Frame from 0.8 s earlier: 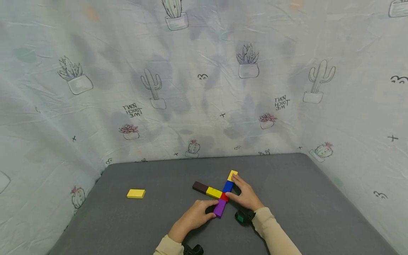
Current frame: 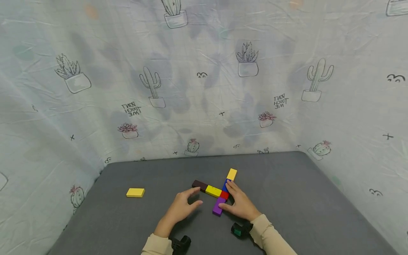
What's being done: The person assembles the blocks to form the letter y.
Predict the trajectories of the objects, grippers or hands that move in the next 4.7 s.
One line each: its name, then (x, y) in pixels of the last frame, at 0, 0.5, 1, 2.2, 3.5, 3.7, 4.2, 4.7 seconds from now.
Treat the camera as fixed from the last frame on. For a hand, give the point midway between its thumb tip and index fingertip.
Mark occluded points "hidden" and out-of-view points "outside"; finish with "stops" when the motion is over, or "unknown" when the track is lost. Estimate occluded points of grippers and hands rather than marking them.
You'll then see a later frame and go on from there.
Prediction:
pale yellow block: (135, 192) (135, 192) (135, 192) (136, 192) (136, 193) (135, 193) (140, 190) (152, 188)
left hand: (199, 196) (167, 186) (137, 187) (130, 194) (130, 195) (129, 195) (135, 192) (148, 189)

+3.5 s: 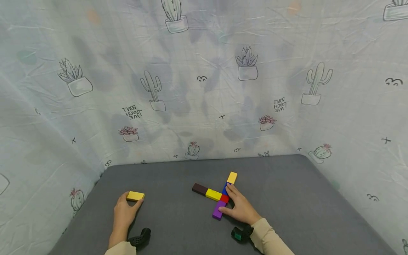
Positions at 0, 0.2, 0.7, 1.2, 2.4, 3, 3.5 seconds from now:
pale yellow block: (136, 196) (135, 196) (140, 193) (152, 190) (205, 212) (209, 222) (212, 227)
left hand: (130, 198) (129, 198) (135, 195) (148, 192) (205, 214) (209, 224) (211, 227)

